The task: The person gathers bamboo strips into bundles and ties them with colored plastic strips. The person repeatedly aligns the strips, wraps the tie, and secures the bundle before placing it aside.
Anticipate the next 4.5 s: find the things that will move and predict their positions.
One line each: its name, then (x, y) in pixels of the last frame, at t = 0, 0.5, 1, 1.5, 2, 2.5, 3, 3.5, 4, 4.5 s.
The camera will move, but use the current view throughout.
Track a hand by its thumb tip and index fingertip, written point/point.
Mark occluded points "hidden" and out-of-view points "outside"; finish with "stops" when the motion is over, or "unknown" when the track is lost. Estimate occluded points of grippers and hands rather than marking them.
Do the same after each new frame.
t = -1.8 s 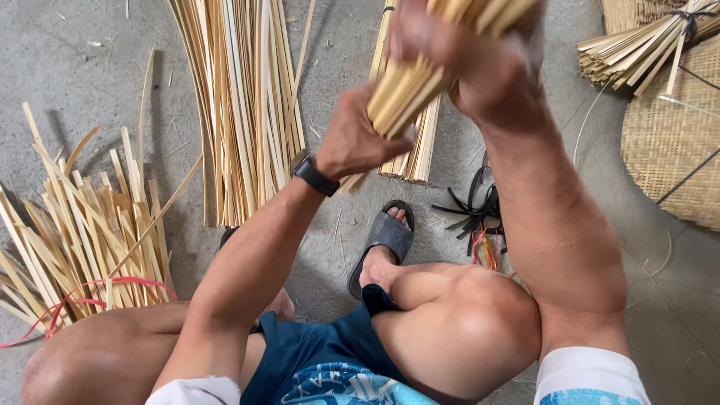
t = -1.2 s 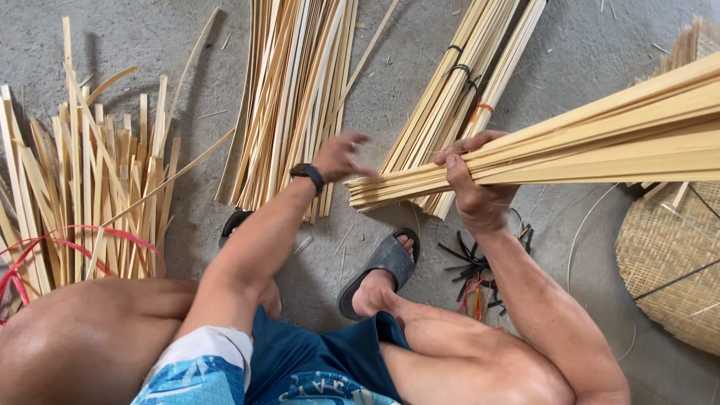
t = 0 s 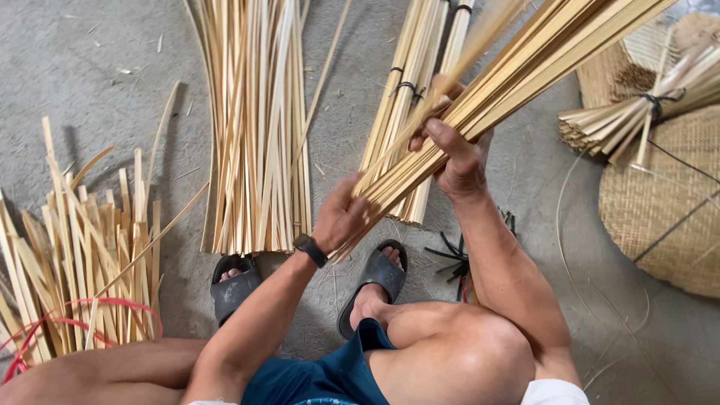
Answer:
bundle of bamboo strips: (478, 110) (467, 128) (407, 137) (419, 134) (420, 142) (413, 144) (410, 143) (471, 84) (487, 33) (495, 44)
left hand: (365, 201)/(359, 170) (406, 240)/(384, 185) (374, 200)/(370, 169) (378, 202)/(375, 178) (358, 220)/(362, 186) (362, 219)/(356, 183) (374, 205)/(372, 175) (394, 194)/(390, 164) (395, 178)/(394, 143) (383, 190)/(380, 171)
right hand: (436, 130)/(437, 92) (410, 162)/(412, 144) (362, 145)/(373, 109) (374, 147)/(378, 121) (375, 161)/(380, 144) (370, 163)/(375, 141) (360, 160)/(359, 139) (365, 162)/(370, 159) (362, 162)/(366, 137) unknown

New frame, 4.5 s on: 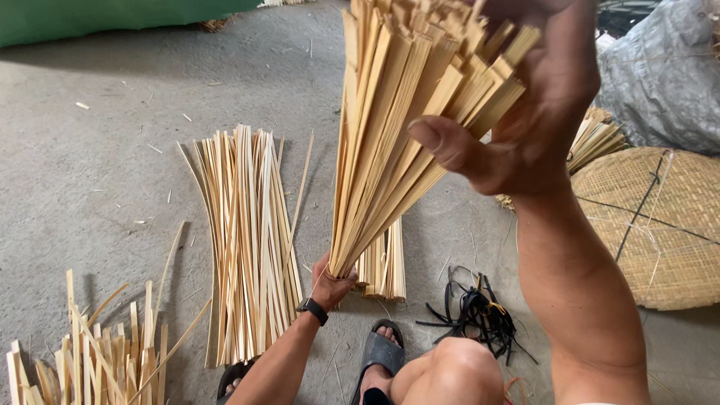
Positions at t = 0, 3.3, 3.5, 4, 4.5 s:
bundle of bamboo strips: (382, 158) (358, 231) (362, 227) (379, 231) (401, 240)
left hand: (355, 268)/(350, 254) (349, 278)/(347, 252) (344, 281)/(342, 253) (344, 287)/(342, 260) (394, 273)/(383, 251)

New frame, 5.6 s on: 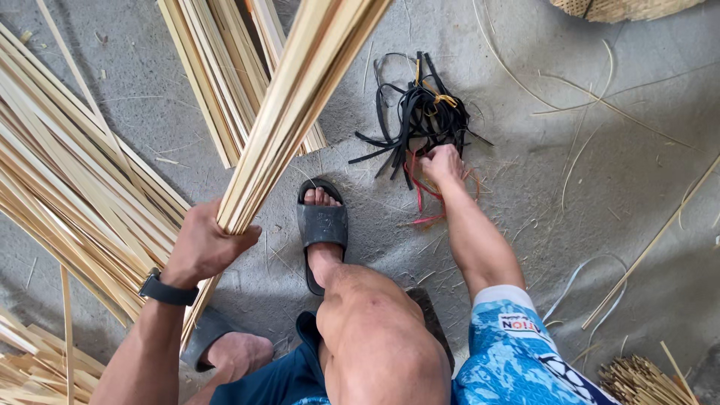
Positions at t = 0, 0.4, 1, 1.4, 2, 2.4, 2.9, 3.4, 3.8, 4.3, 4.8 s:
bundle of bamboo strips: (276, 135) (314, 136) (322, 108) (317, 130) (308, 119) (219, 97) (222, 110) (216, 124) (229, 128) (203, 133) (196, 141)
red plastic tie: (417, 189) (409, 47) (228, 181) (257, 190) (242, 190) (199, 174) (187, 183) (199, 192) (208, 191) (192, 179) (192, 195)
left hand: (255, 233)/(244, 225) (282, 232)/(275, 213) (265, 204)/(259, 177) (266, 196)/(251, 180) (242, 193)/(241, 166) (224, 199)/(221, 192) (228, 186)/(210, 181) (211, 189)/(209, 195) (214, 189)/(204, 194) (205, 189)/(194, 177) (199, 184)/(196, 175)
right hand: (419, 149)/(426, 144) (366, 123)/(365, 123) (304, 227)/(306, 224) (238, 174)/(245, 168) (200, 129)/(210, 123) (229, 207)/(231, 199) (187, 188)/(193, 186) (200, 203)/(220, 205) (213, 199)/(234, 205) (201, 189)/(214, 193) (221, 190)/(220, 187)

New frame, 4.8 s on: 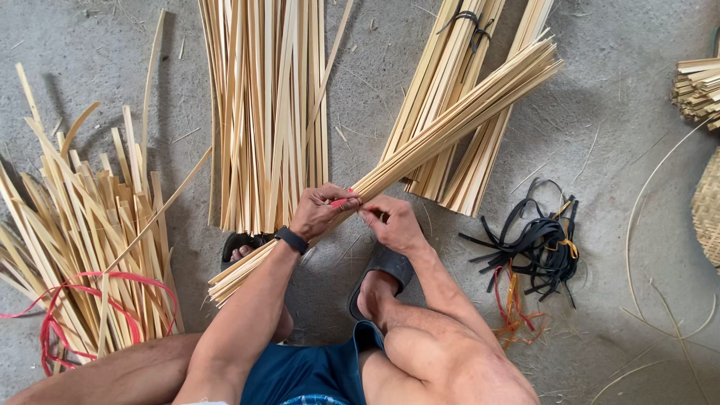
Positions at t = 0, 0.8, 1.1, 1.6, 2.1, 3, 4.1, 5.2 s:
bundle of bamboo strips: (388, 172) (390, 169) (387, 163) (385, 167) (390, 169) (395, 167) (385, 174) (417, 185)
red plastic tie: (347, 200) (352, 196) (345, 194) (346, 194) (350, 193) (362, 186) (344, 197) (314, 206)
left hand: (364, 200)/(366, 192) (356, 195)/(356, 188) (335, 178)/(333, 176) (322, 146)/(330, 144) (370, 202)/(377, 193) (368, 200)/(364, 199) (358, 187)/(355, 176) (305, 206)/(303, 190)
right hand: (365, 210)/(364, 207) (358, 196)/(357, 197) (359, 205)/(366, 211) (359, 187)/(359, 206) (349, 203)/(337, 192) (358, 197)/(359, 193) (357, 197)/(356, 194) (600, 158)/(567, 127)

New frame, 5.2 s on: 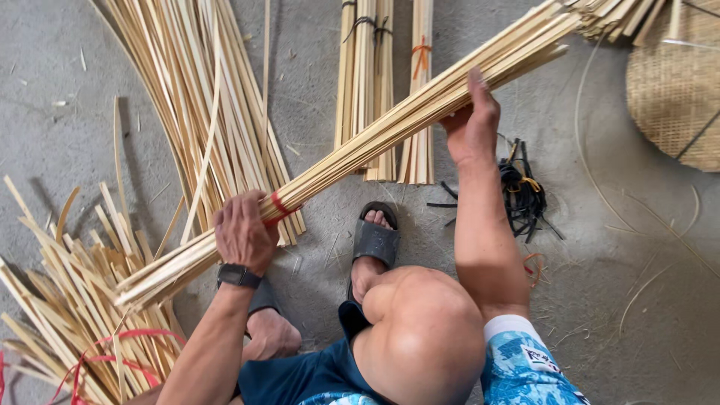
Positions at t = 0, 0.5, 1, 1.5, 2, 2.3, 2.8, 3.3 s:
bundle of bamboo strips: (354, 154) (344, 164) (331, 177) (312, 190) (321, 179) (311, 174) (282, 162) (281, 134)
red plastic tie: (278, 206) (257, 223) (255, 225) (264, 223) (279, 208) (273, 199) (236, 207) (249, 178)
single bamboo strip: hidden hidden hidden (354, 162) (422, 100) (497, 70) (358, 73) (146, 77)
left hand: (271, 209)/(262, 193) (253, 224)/(247, 216) (250, 229)/(244, 218) (255, 234)/(250, 218) (254, 221)/(259, 202) (250, 209)/(251, 192) (218, 220)/(217, 205) (230, 188)/(226, 170)
right hand: (478, 72)/(460, 64) (495, 67)/(526, 73) (519, 70)/(545, 58) (466, 97)/(464, 94) (433, 88)/(429, 102) outside unknown

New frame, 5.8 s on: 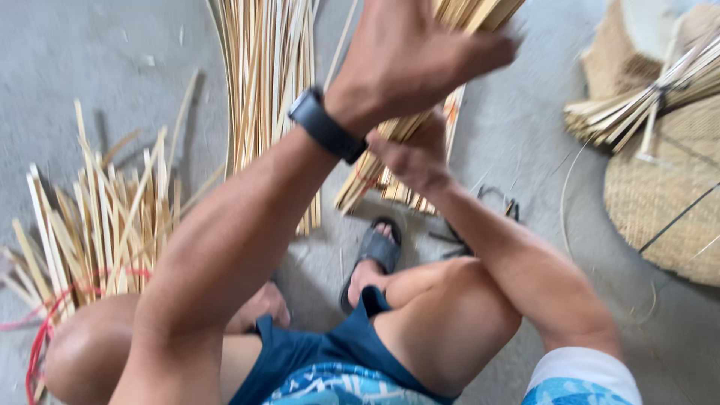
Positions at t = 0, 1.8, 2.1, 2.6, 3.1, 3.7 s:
bundle of bamboo strips: (422, 96) (325, 182) (303, 228) (262, 237) (261, 240) (263, 246)
red plastic tie: (360, 180) (266, 195) (239, 219) (210, 244) (210, 244) (208, 251)
bunch of black plastic ties: (495, 219) (495, 219) (495, 219) (495, 219) (495, 219) (544, 244)
black plastic tie: hidden hidden hidden hidden (481, 223) (585, 315)
left hand: (494, 47)/(472, 32) (413, 204)/(401, 180) (368, 255)/(360, 246) (341, 244)/(336, 236) (339, 245)/(335, 238) (340, 255)/(336, 243)
right hand: (368, 134)/(372, 113) (525, 173)/(522, 164) (418, 224)/(418, 214) (470, 257)/(473, 256) (470, 228)/(474, 231) (640, 368)/(633, 368)

